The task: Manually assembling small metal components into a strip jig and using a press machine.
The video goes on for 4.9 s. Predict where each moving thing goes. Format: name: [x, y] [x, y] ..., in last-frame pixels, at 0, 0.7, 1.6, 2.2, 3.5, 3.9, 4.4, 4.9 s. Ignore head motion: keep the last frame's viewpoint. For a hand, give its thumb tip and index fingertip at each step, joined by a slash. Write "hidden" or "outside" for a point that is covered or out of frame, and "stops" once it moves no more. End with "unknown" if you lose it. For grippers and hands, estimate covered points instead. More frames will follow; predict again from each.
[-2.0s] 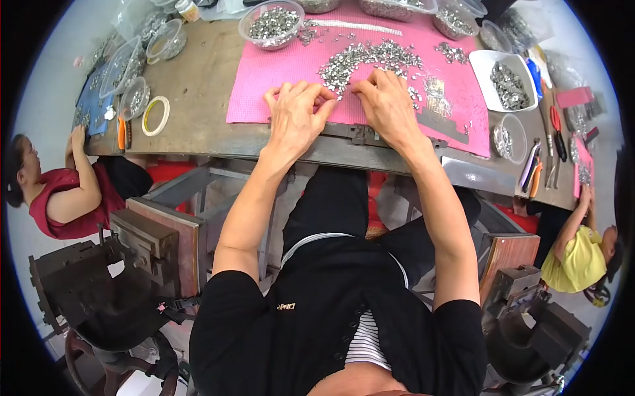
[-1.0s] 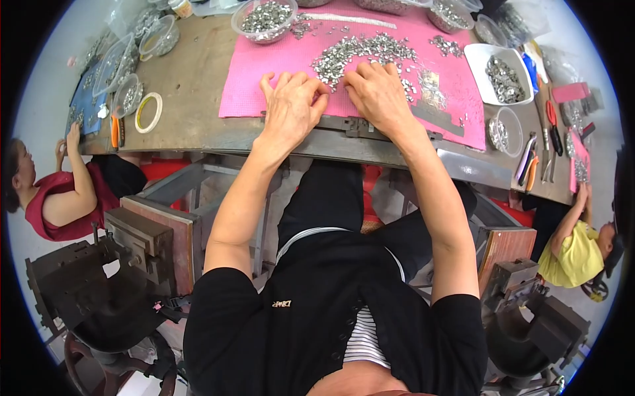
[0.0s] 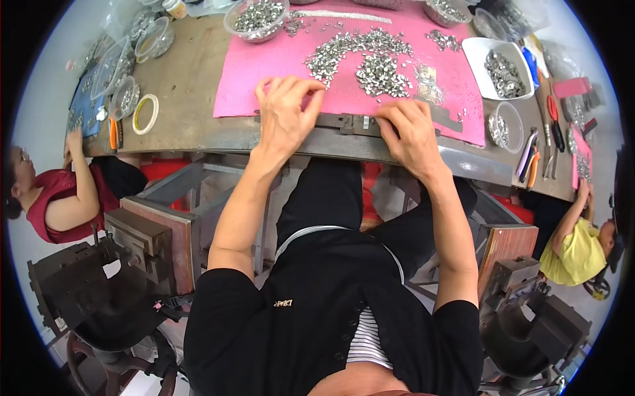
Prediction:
left hand: [320, 93]/[319, 89] [316, 85]/[315, 79] [320, 93]/[319, 88] [319, 93]/[322, 91] [319, 95]/[318, 90] [321, 94]/[318, 90] [359, 114]/[359, 109] [375, 122]/[379, 117]
right hand: [381, 120]/[381, 115] [331, 84]/[331, 78] [389, 106]/[391, 104] [387, 127]/[387, 122] [335, 83]/[333, 81] [338, 86]/[336, 82] [395, 112]/[398, 110] [396, 128]/[395, 121]

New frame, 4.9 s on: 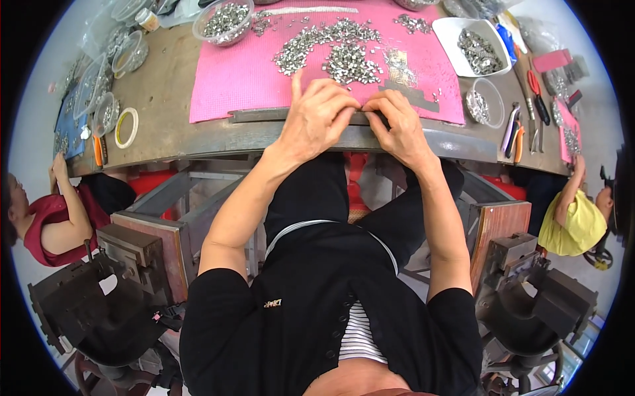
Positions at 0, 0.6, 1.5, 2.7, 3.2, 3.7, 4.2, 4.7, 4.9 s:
left hand: [349, 110]/[352, 105] [292, 80]/[290, 75] [292, 85]/[290, 81] [293, 84]/[291, 81] [294, 81]/[294, 79] [360, 113]/[359, 107] [358, 109]/[360, 104] [343, 109]/[343, 103] [339, 109]/[337, 104]
right hand: [371, 115]/[370, 108] [324, 74]/[323, 70] [313, 68]/[314, 65] [311, 72]/[314, 69] [313, 73]/[314, 70] [376, 114]/[378, 108] [468, 92]/[468, 83] [475, 100]/[475, 99] [481, 98]/[481, 98]

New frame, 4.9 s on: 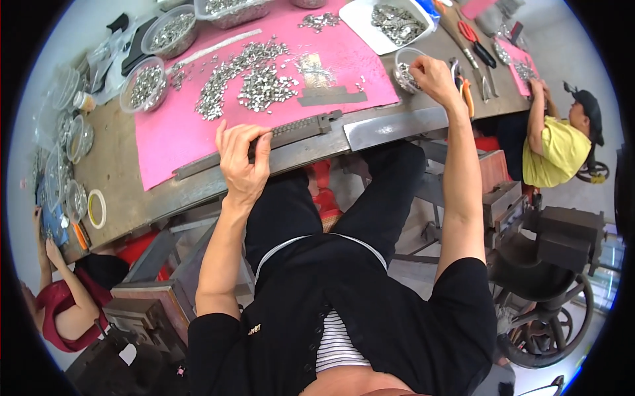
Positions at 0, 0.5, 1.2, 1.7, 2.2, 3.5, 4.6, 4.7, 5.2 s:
left hand: [268, 133]/[264, 130] [271, 133]/[267, 130] [269, 132]/[265, 128] [268, 132]/[265, 129] [270, 131]/[267, 127] [276, 88]/[272, 56] [249, 115]/[246, 112] [248, 116]/[244, 113] [253, 119]/[248, 115]
right hand: [414, 67]/[414, 68] [357, 95]/[360, 91] [354, 99]/[355, 95] [353, 99]/[352, 95] [321, 121]/[321, 116] [290, 85]/[288, 80] [287, 105]/[287, 101] [291, 114]/[291, 110] [290, 114]/[289, 111]

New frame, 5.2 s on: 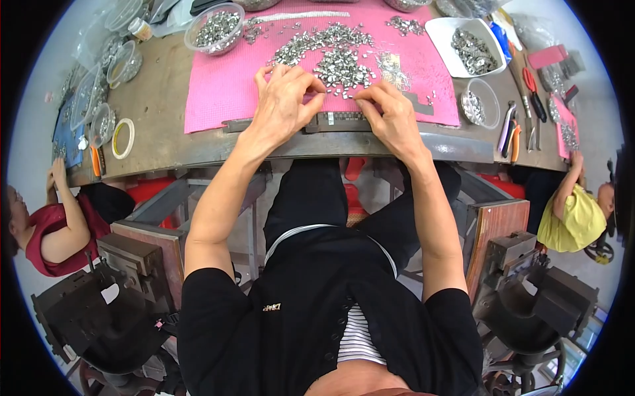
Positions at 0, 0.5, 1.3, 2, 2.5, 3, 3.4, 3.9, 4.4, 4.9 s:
left hand: [320, 96]/[317, 91] [346, 120]/[344, 110] [339, 113]/[338, 106] [334, 94]/[329, 90] [331, 93]/[326, 92] [327, 93]/[323, 88] [326, 96]/[324, 94] [336, 117]/[334, 111] [344, 121]/[343, 110] [345, 121]/[342, 109]
right hand: [358, 104]/[358, 100] [361, 99]/[362, 96] [365, 102]/[367, 100] [345, 98]/[352, 94] [347, 117]/[352, 112] [342, 95]/[346, 91] [347, 111]/[346, 104] [352, 91]/[352, 88] [372, 113]/[373, 110] [369, 88]/[374, 83]

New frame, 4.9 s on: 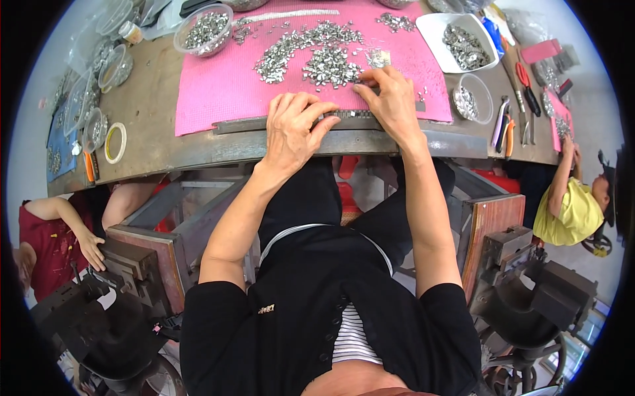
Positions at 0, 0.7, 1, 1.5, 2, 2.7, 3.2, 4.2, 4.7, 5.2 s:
hinged metal strip jig: [314, 121] [314, 121] [314, 121] [314, 121] [314, 121] [314, 121] [314, 121] [310, 121] [309, 120] [351, 121]
left hand: [335, 120]/[332, 108] [356, 118]/[353, 110] [351, 114]/[352, 103] [330, 101]/[334, 90] [338, 88]/[331, 85] [334, 86]/[329, 85] [341, 93]/[337, 88] [237, 134]/[227, 116] [248, 148]/[236, 114] [355, 129]/[364, 105]
right hand: [359, 86]/[363, 80] [364, 110]/[365, 107] [360, 86]/[364, 81] [368, 100]/[371, 100] [365, 98]/[367, 93] [367, 80]/[369, 77] [373, 103]/[376, 98] [366, 116]/[371, 109] [369, 115]/[372, 108] [393, 126]/[397, 114]

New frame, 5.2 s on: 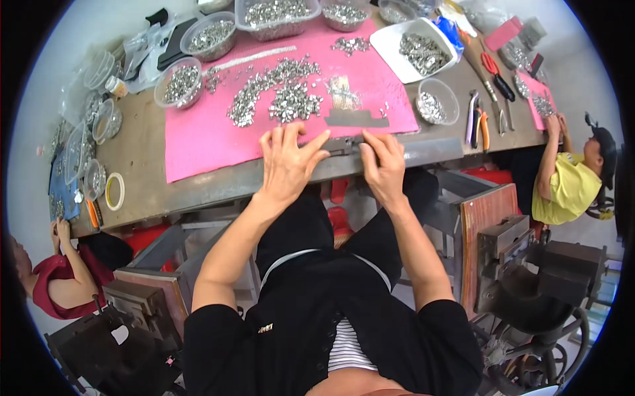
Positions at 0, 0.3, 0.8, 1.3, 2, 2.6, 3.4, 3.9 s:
hinged metal strip jig: [322, 149] [321, 159] [314, 157] [311, 153] [311, 156] [305, 155] stops
left hand: [326, 157]/[329, 132] [322, 166]/[325, 146] [324, 163]/[322, 138] [324, 159]/[316, 127] [328, 164]/[320, 130] [281, 60]/[283, 58] [293, 133]/[293, 131] [292, 135]/[291, 132]
right hand: [362, 147]/[363, 134] [356, 155]/[358, 157] [350, 58]/[351, 55] [341, 137]/[344, 135] [341, 156]/[339, 147] [327, 68]/[327, 66] [325, 128]/[326, 126] [323, 129]/[321, 123]

